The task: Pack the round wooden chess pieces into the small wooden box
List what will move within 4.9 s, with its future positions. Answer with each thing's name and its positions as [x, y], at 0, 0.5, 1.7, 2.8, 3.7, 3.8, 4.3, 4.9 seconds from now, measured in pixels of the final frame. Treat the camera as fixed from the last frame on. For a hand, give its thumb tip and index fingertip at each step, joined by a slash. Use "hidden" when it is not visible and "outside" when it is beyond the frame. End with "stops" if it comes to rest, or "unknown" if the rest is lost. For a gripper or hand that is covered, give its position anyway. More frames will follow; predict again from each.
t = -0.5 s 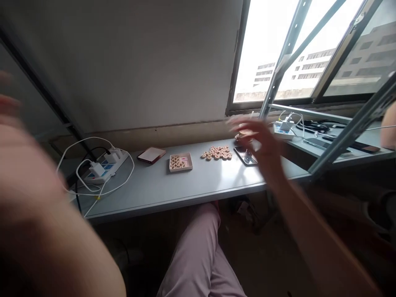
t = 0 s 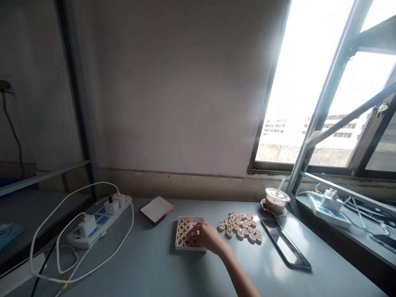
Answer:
round wooden chess piece: hidden [196, 238] hidden [219, 221] hidden hidden hidden hidden
round wooden chess piece: hidden [187, 220] [187, 220] [187, 220] [187, 220] [187, 220] [199, 215] hidden
right hand: [197, 235]/[188, 232] [213, 227]/[206, 227] [190, 241]/[190, 237] [220, 222]/[218, 221] [226, 219]/[223, 211] [231, 221]/[226, 212] [196, 222]/[192, 220] [189, 222]/[184, 217]

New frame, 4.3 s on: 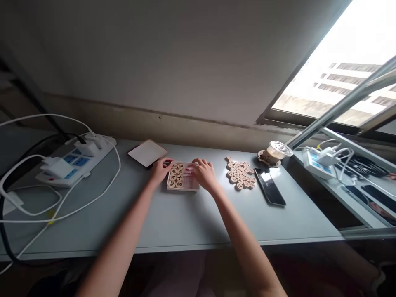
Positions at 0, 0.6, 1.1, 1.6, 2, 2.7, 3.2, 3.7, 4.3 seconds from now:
round wooden chess piece: [179, 172] [179, 172] [183, 168] [225, 168] hidden hidden hidden hidden hidden
round wooden chess piece: [179, 178] [179, 178] [179, 178] [179, 178] [181, 176] [184, 171] [216, 172] hidden hidden
right hand: [193, 171]/[188, 168] [185, 170]/[179, 165] [184, 170]/[183, 165] [226, 167]/[226, 166] [183, 181]/[182, 174] [184, 179]/[181, 172] [220, 172]/[214, 169] [183, 185]/[182, 178] [208, 167]/[205, 160]

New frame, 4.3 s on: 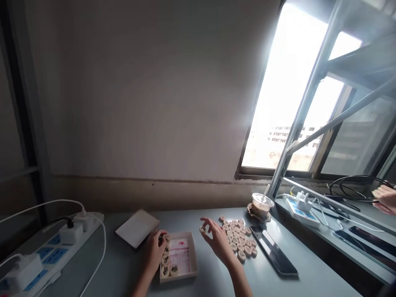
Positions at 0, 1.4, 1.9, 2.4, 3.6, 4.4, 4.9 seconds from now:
small wooden box: [178, 257] [179, 258] [181, 252] [181, 270] stops
round wooden chess piece: [174, 270] [184, 252] [215, 240] hidden hidden hidden hidden
round wooden chess piece: [166, 240] [166, 240] [166, 240] [174, 250] [213, 238] hidden hidden
round wooden chess piece: [166, 249] [166, 249] [166, 249] [166, 249] [166, 249] [191, 237] hidden
left hand: [165, 237]/[168, 235] [167, 235]/[169, 235] [166, 235]/[166, 233] [172, 241]/[175, 237] [170, 243]/[174, 242] stops
right hand: [202, 231]/[199, 223] [182, 259]/[178, 251] [216, 241]/[210, 244] [181, 259]/[171, 250] [212, 235]/[213, 234] [191, 239]/[191, 236] [196, 241]/[192, 235]

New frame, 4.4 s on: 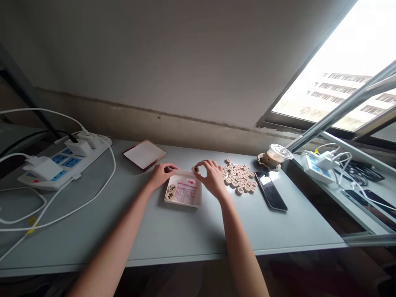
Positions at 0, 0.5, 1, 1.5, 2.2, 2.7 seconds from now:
small wooden box: [184, 191] [183, 189] [180, 188] [184, 183] [182, 187] [182, 183]
round wooden chess piece: [172, 189] [172, 189] [187, 174] hidden hidden hidden
round wooden chess piece: [170, 196] [170, 196] [170, 196] [170, 196] [181, 182] [212, 175]
right hand: [195, 172]/[196, 169] [200, 174]/[197, 169] [186, 178]/[182, 174] [213, 179]/[209, 168] [182, 185]/[181, 179] [214, 177]/[208, 176]

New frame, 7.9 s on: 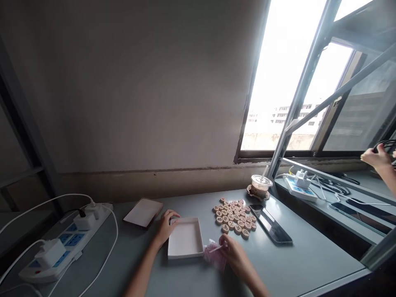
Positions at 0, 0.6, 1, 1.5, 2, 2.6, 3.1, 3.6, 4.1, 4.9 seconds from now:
small wooden box: [185, 238] [183, 235] [183, 236] [182, 235] [183, 236] [195, 241] stops
folded red-printed plastic chessboard sheet: [215, 254] [184, 233] [183, 235] [194, 242] stops
round wooden chess piece: hidden hidden hidden [221, 229] [223, 227] [188, 224] [182, 228] [182, 227] hidden hidden
round wooden chess piece: hidden hidden hidden hidden hidden hidden [217, 215] [208, 216] [190, 228] [189, 227]
left hand: [177, 220]/[179, 218] [175, 216]/[178, 216] [180, 217]/[180, 215] [178, 221]/[180, 215] [174, 217]/[175, 219] [180, 221]/[182, 224] [187, 229]/[187, 221] [188, 226]/[188, 222] stops
right hand: [221, 247]/[219, 247] [191, 228]/[184, 219] [187, 227]/[183, 221] [209, 221]/[209, 218] [225, 232]/[222, 229] [191, 228]/[189, 224] [215, 218]/[214, 214] [206, 218]/[209, 217] [189, 228]/[190, 227] [207, 218]/[208, 218]

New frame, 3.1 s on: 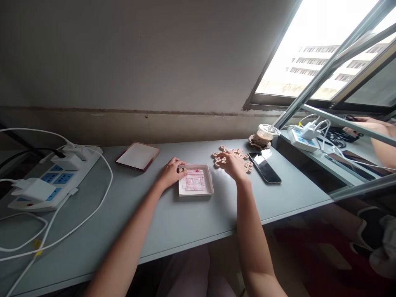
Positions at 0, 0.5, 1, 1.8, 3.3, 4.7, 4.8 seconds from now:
round wooden chess piece: [218, 160] [210, 160] [190, 170] stops
round wooden chess piece: hidden hidden hidden [209, 161] [195, 169] stops
round wooden chess piece: hidden hidden hidden hidden [212, 158] [202, 168] [202, 168]
right hand: [216, 163]/[215, 160] [208, 162]/[210, 162] [189, 171]/[189, 170] [208, 163]/[209, 163] [215, 157]/[214, 158] [207, 163]/[205, 161] [213, 160]/[210, 156]

